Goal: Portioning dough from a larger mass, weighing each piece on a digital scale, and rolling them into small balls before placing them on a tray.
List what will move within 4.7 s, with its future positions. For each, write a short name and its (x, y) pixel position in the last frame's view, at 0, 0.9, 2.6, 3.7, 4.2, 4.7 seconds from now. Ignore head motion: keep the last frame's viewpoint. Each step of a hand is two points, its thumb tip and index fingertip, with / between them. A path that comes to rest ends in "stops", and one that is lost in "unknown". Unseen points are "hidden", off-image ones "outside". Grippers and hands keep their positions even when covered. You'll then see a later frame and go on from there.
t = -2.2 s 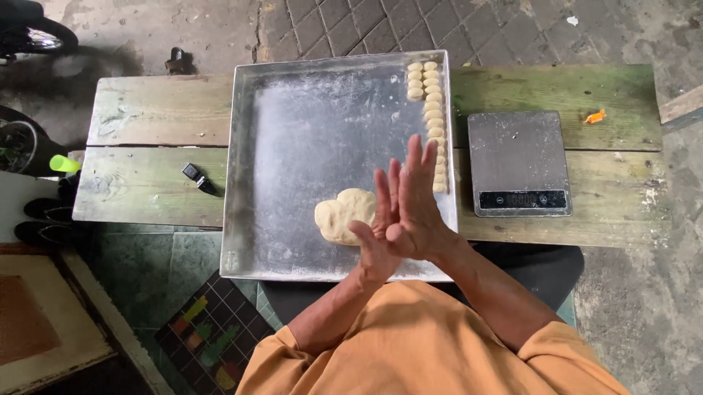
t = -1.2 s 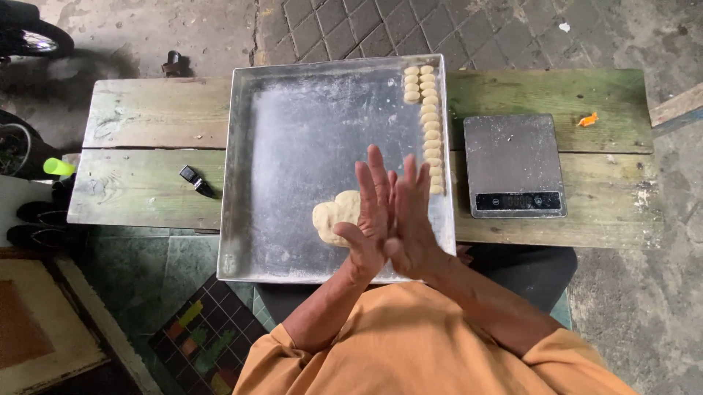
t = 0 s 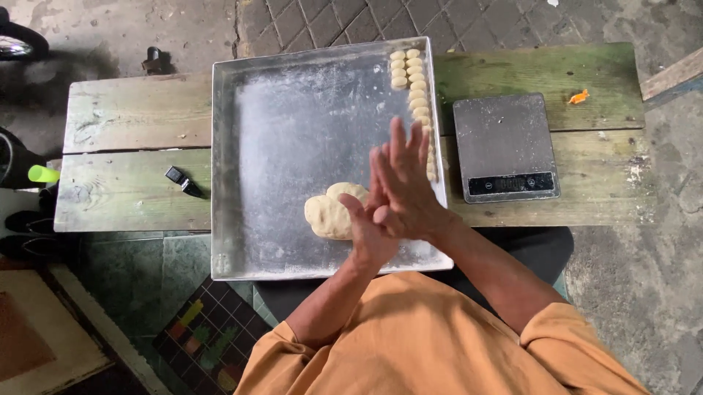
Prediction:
left hand: (327, 197)/(362, 142) (331, 201)/(362, 150) (336, 192)/(381, 160) (335, 169)/(368, 144) (339, 188)/(378, 161) (333, 166)/(367, 141)
right hand: (375, 229)/(369, 159) (374, 227)/(380, 161) (349, 203)/(345, 143) (389, 190)/(385, 152) (346, 227)/(329, 175) (387, 173)/(382, 150)

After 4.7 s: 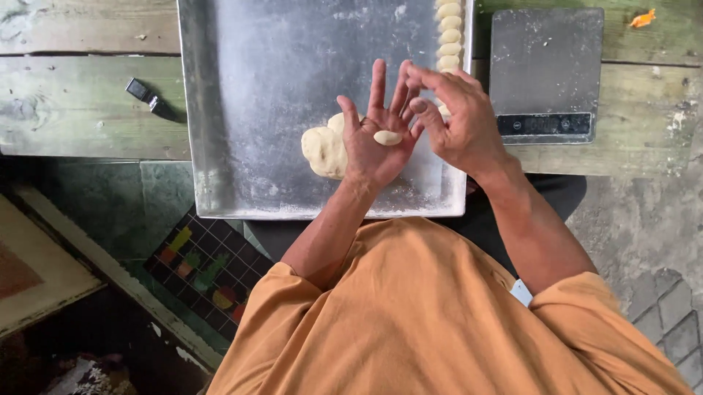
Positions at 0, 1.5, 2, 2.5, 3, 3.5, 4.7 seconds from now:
small oval dough ball: (387, 137) outside outside stops
rough dough chunk: hidden hidden hidden hidden hidden (397, 157) (549, 70)
left hand: (338, 94)/(382, 62) (269, 161)/(294, 118) (373, 183)/(378, 140) (381, 167)/(379, 134) (381, 171)/(385, 135) (381, 168)/(389, 139) (377, 164)/(374, 133)
right hand: (410, 108)/(405, 76) (426, 1)/outside (387, 159)/(384, 141) (385, 153)/(384, 146) (386, 157)/(394, 151) (402, 163)/(407, 165) (565, 79)/(556, 73)

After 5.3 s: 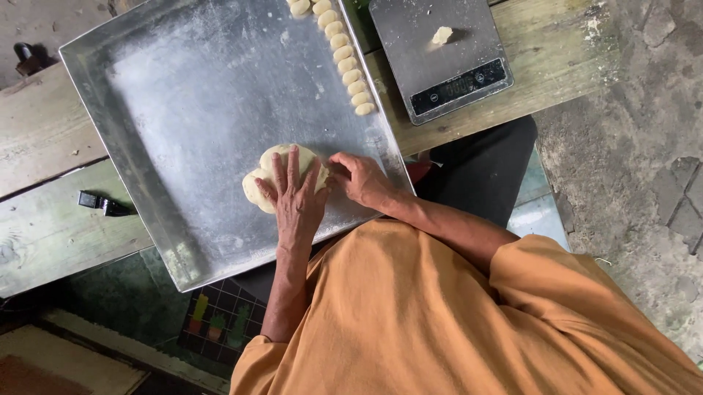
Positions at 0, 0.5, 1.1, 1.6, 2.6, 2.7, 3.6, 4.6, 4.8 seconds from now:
tiny dough bit: hidden hidden (343, 184) (461, 53) (445, 47) stops
left hand: (326, 191)/(318, 161) (327, 180)/(322, 163) (331, 181)/(324, 161) (326, 186)/(316, 163) (296, 185)/(290, 168) (297, 184)/(291, 167) (331, 192)/(320, 168) (325, 184)/(320, 167) (325, 185)/(322, 166)
right hand: (330, 174)/(325, 163) (324, 172)/(326, 169) (342, 183)/(344, 179) (461, 56)/(474, 42) (507, 29)/(504, 25) (512, 33)/(510, 29) (348, 181)/(338, 171) (327, 177)/(329, 175) (333, 180)/(335, 179)

